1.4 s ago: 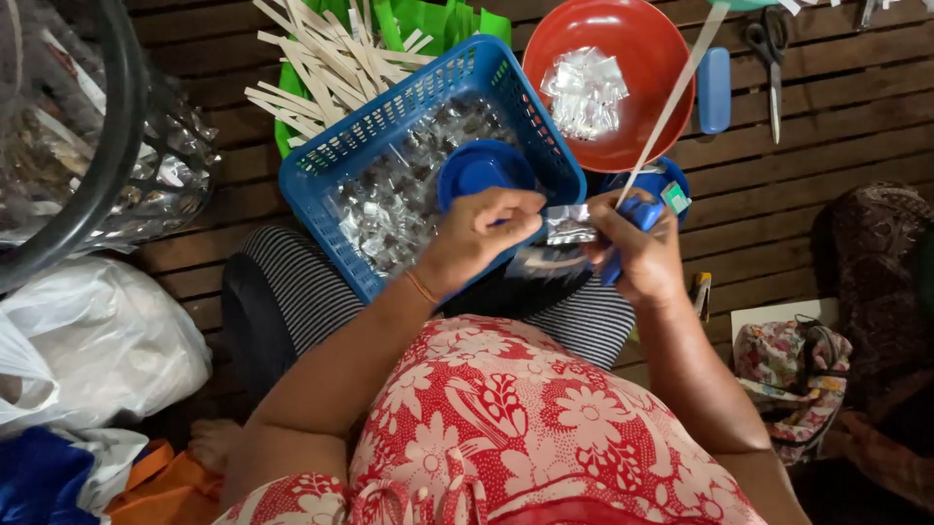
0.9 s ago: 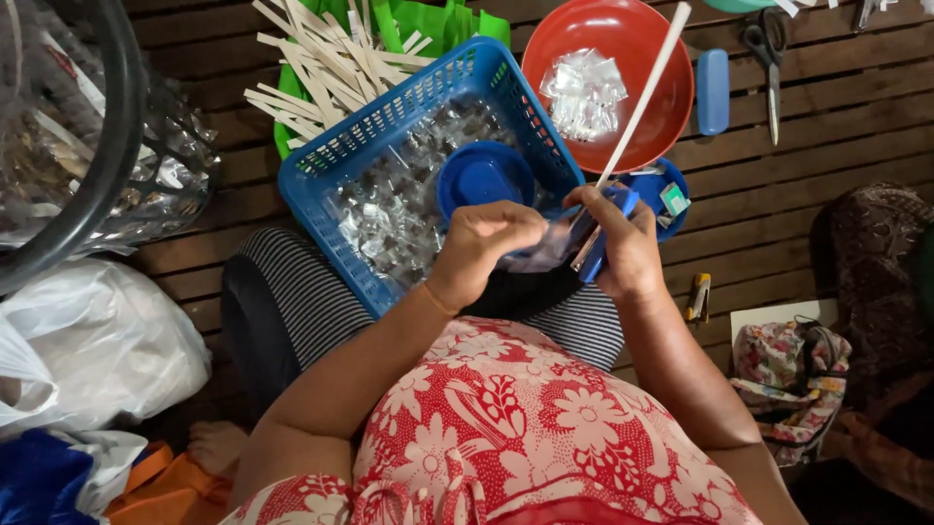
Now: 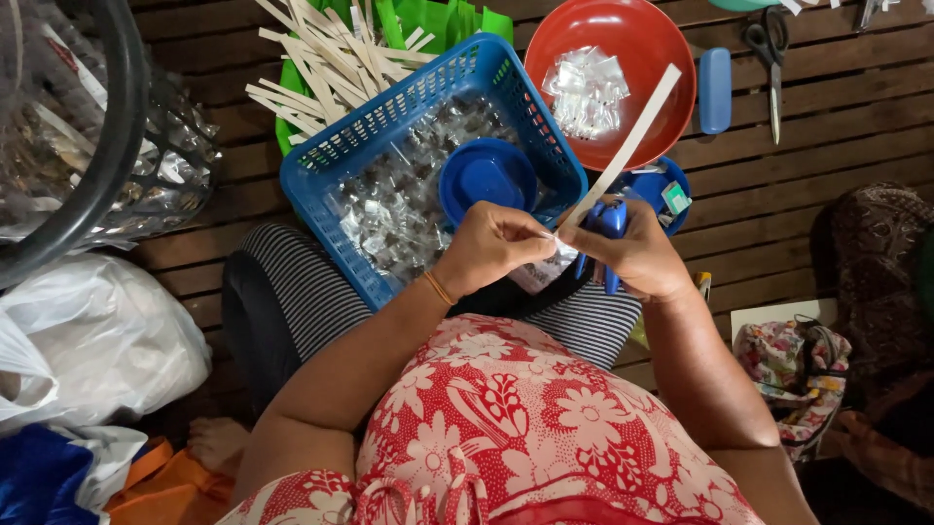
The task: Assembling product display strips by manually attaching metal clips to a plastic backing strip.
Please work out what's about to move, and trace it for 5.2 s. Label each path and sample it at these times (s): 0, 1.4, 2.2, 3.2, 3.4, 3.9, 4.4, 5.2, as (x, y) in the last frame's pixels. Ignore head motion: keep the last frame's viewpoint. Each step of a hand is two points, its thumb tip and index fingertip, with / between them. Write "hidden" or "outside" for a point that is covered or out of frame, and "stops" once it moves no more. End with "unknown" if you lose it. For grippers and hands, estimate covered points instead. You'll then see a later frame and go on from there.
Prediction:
blue stapler: (609, 233) (610, 226) (611, 225) (589, 251) (619, 214) (612, 215) (607, 217) (598, 220)
long cardboard strip with attached packets: (595, 193) (602, 185) (615, 181) (565, 192) (574, 192) (584, 205) (590, 206) (594, 202)
small clear plastic packet: (555, 252) (548, 243) (544, 234) (543, 228) (549, 229) (551, 242) (555, 243) (548, 250)
left hand: (556, 249)/(556, 241) (555, 235)/(555, 235) (549, 234)/(546, 231) (541, 222)/(540, 218) (547, 226)/(543, 221) (546, 235)/(546, 233) (549, 241)/(550, 238) (557, 229)/(555, 232)
right hand: (544, 229)/(560, 225) (551, 234)/(565, 214) (552, 218)/(570, 201) (586, 247)/(575, 226) (631, 209)/(614, 189) (615, 205)/(600, 192) (610, 204)/(598, 196) (592, 205)/(598, 205)

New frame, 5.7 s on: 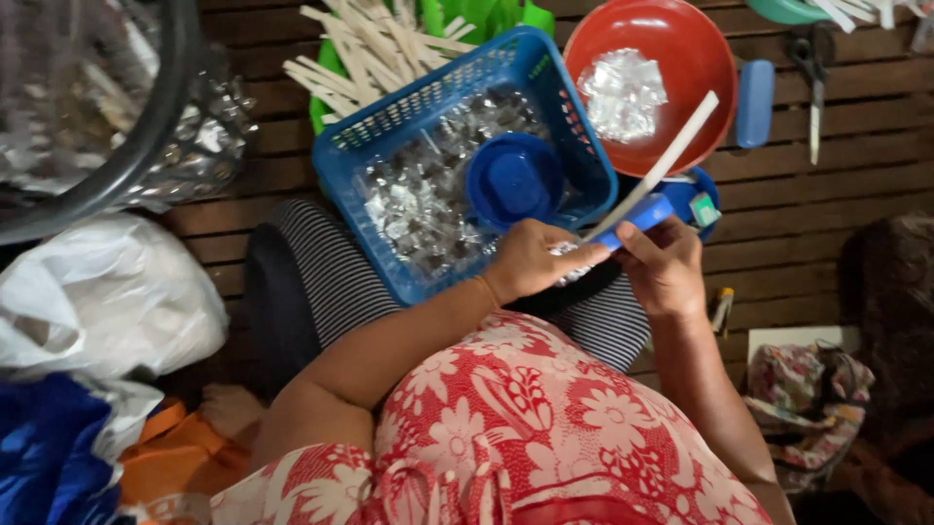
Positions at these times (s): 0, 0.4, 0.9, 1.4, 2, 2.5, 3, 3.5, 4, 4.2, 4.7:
blue stapler: (633, 223) (628, 228) (618, 261) (648, 268) (647, 270) (632, 263) (597, 254) (625, 251) (652, 240) (652, 234) (649, 231)
long cardboard strip with attached packets: (630, 200) (626, 201) (611, 217) (644, 233) (649, 234) (632, 224) (577, 228) (626, 212) (650, 204) (640, 204) (638, 204)
small clear plastic packet: (575, 254) (568, 259) (574, 261) (597, 264) (604, 269) hidden hidden hidden hidden hidden hidden
small clear plastic packet: hidden hidden hidden hidden hidden (407, 201) (521, 245) (572, 207) (584, 198) (588, 211) (584, 212)
left hand: (606, 255)/(586, 249) (597, 271)/(585, 264) (587, 277)/(569, 281) (398, 195)/(392, 189) (379, 195)/(389, 193) (416, 200)/(414, 203) (526, 227)/(513, 231) (586, 167)/(577, 183) (596, 200)/(591, 189) (594, 215)/(591, 200) (589, 226)/(589, 208)
right hand: (618, 224)/(627, 212) (624, 228)/(633, 216) (587, 239)/(591, 245) (620, 246)/(621, 240) (626, 247)/(623, 245) (595, 247)/(603, 239) (553, 248)/(550, 237) (589, 223)/(592, 224) (616, 206)/(610, 210) (602, 219)/(609, 217) (597, 220)/(605, 213)

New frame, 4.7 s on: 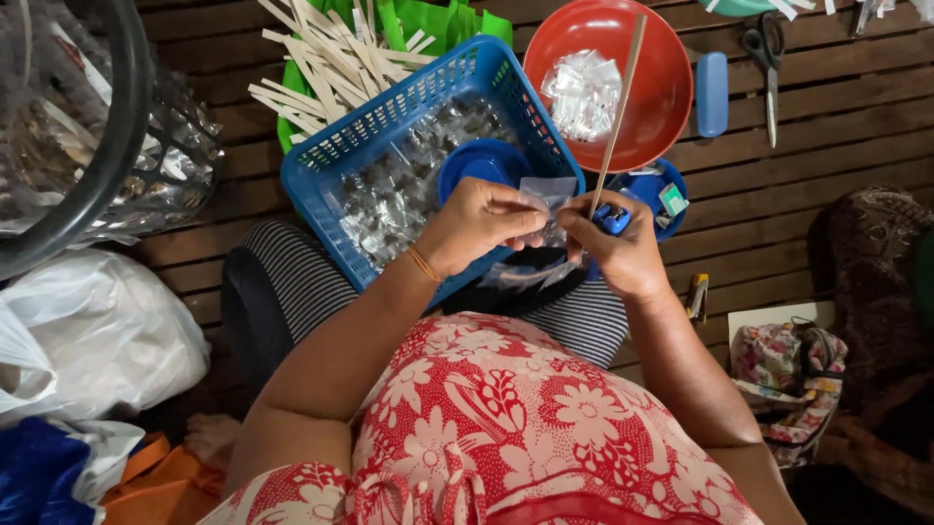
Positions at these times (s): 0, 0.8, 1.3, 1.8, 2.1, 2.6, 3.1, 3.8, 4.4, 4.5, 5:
blue stapler: (609, 223) (605, 230) (615, 235) (602, 236) (608, 235) (606, 234) (624, 232) (627, 231) (646, 216) (638, 212) (615, 218)
long cardboard strip with attached packets: (595, 198) (593, 204) (601, 207) (571, 214) (586, 207) (584, 210) (608, 203) (601, 208) (633, 194) (623, 191) (604, 194)
small clear plastic packet: (546, 210) (536, 242) (543, 242) (540, 245) (543, 243) (552, 244) (567, 242) (555, 253) (570, 220) (561, 214) (552, 216)
left hand: (551, 223)/(551, 206) (544, 204)/(543, 225) (551, 221)/(547, 226) (551, 222)/(551, 223) (547, 220)/(546, 219) (554, 219)/(553, 211) (529, 218)/(537, 209) (567, 222)/(565, 223) (515, 207)/(523, 200) (539, 219)/(544, 191) (563, 202)/(564, 194)
right hand: (559, 216)/(565, 209) (564, 233)/(557, 214) (565, 236)/(562, 218) (549, 238)/(557, 225) (554, 230)/(562, 224) (560, 228)/(563, 225) (579, 224)/(586, 222) (564, 221)/(571, 221) (593, 199)/(592, 206) (587, 193)/(586, 203) (570, 191)/(569, 200)

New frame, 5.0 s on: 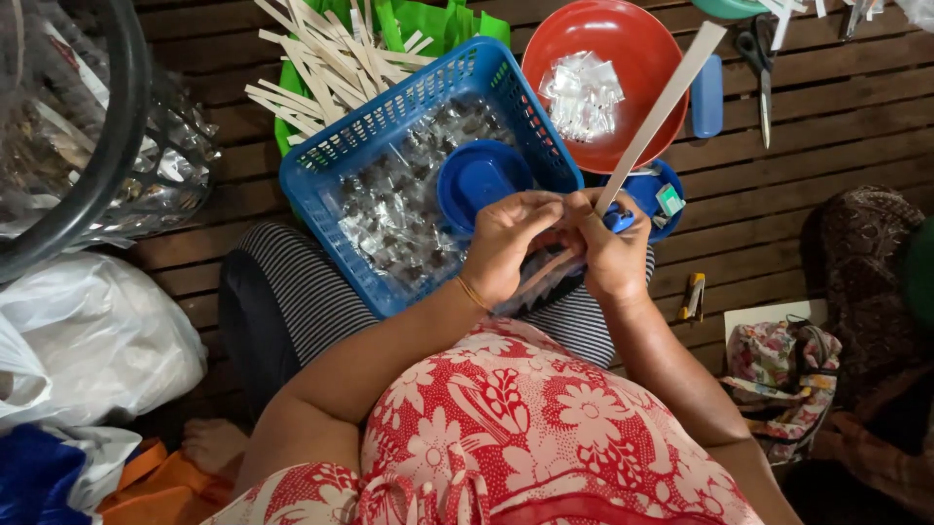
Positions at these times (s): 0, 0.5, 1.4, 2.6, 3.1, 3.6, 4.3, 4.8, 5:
blue stapler: (617, 220) (615, 220) (630, 222) (636, 222) (633, 218) (628, 214) (629, 208) stops
long cardboard strip with attached packets: (606, 197) (605, 197) (624, 187) (641, 183) (634, 179) (621, 176) (617, 173) stops
small clear plastic packet: (555, 219) (550, 208) (563, 243) (570, 224) (569, 218) (561, 214) stops
left hand: (566, 205)/(566, 197) (557, 207)/(558, 205) (556, 246)/(558, 233) (568, 202)/(567, 186) (577, 213)/(572, 199) (569, 203)/(566, 192) (573, 215)/(566, 214) (587, 206)/(581, 197) (587, 206)/(581, 197)
right hand: (572, 194)/(572, 203) (573, 192)/(572, 204) (589, 200)/(598, 195) (580, 214)/(603, 194) (577, 208)/(599, 193) (563, 213)/(591, 189) (563, 208)/(585, 187) (569, 196)/(597, 181) (569, 194)/(597, 178)

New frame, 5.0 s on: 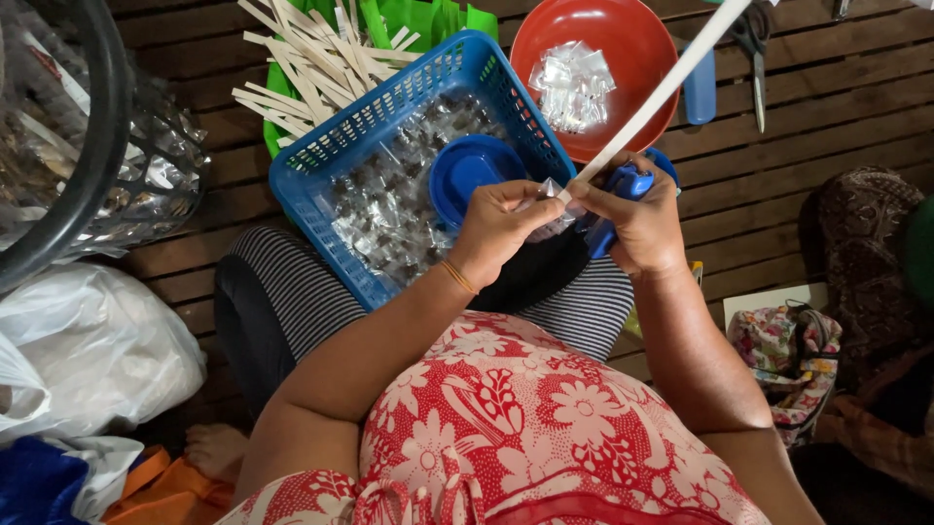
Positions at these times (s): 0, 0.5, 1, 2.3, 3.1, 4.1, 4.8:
blue stapler: (620, 197) (615, 219) (558, 303) (605, 185) (608, 179) (593, 234) (639, 248)
long cardboard strip with attached packets: (600, 162) (573, 151) (543, 140) (598, 172) (596, 166) (578, 185) (640, 208)
small clear plastic packet: (553, 206) (544, 199) (524, 188) (559, 220) (556, 224) (542, 232) (589, 241)
left hand: (576, 200)/(570, 191) (551, 190)/(548, 186) (534, 172)/(527, 169) (562, 213)/(558, 213) (577, 215)/(563, 221) (554, 244)/(520, 254) (395, 175)/(403, 163)
right hand: (558, 188)/(585, 172) (607, 189)/(607, 175) (544, 308)/(548, 283) (596, 173)/(598, 176) (585, 176)/(594, 176) (562, 203)/(556, 204) (614, 219)/(620, 225)

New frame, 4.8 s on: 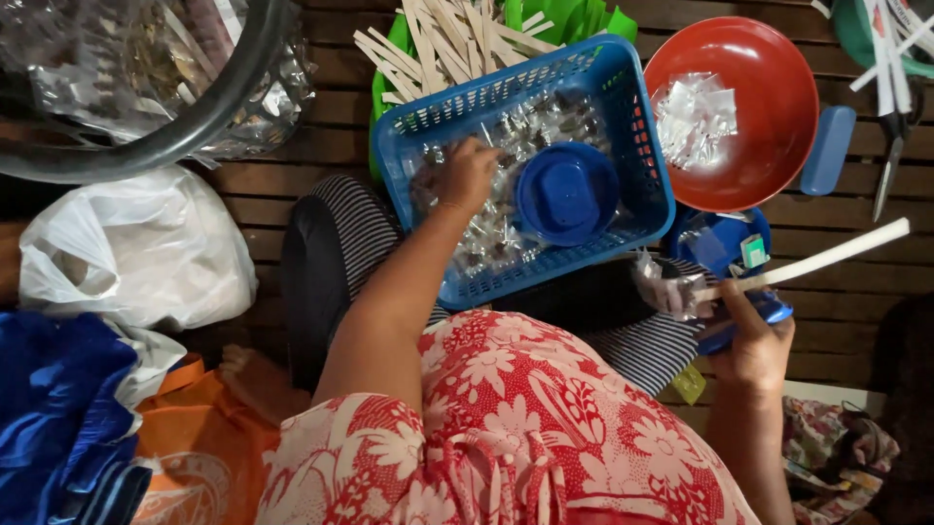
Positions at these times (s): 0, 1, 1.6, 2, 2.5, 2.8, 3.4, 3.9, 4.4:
blue stapler: (744, 321) (739, 317) (734, 320) (727, 320) (729, 313) (724, 283) (729, 262) (743, 268) (753, 271)
long cardboard strip with attached packets: (759, 280) (750, 281) (752, 282) (745, 280) (750, 274) (719, 239) (712, 239) (730, 245) (741, 252)
small clear plastic packet: hidden hidden hidden hidden (496, 148) (552, 167) (663, 231) (673, 243) (679, 248)
left hand: (491, 163)/(503, 153) (492, 183)/(493, 148) (487, 174)/(498, 160) (500, 178)/(496, 145) (500, 147)/(505, 136) (547, 161)/(550, 157) (666, 231)/(667, 220) (670, 246)/(675, 220) (671, 249)/(675, 220)
right hand: (725, 282)/(730, 290) (722, 281)/(722, 289) (722, 282)/(721, 286) (710, 283)/(709, 288) (711, 281)/(701, 282) (678, 258)/(687, 255) (665, 241)/(675, 242) (676, 248)/(681, 245) (681, 251)/(693, 240)

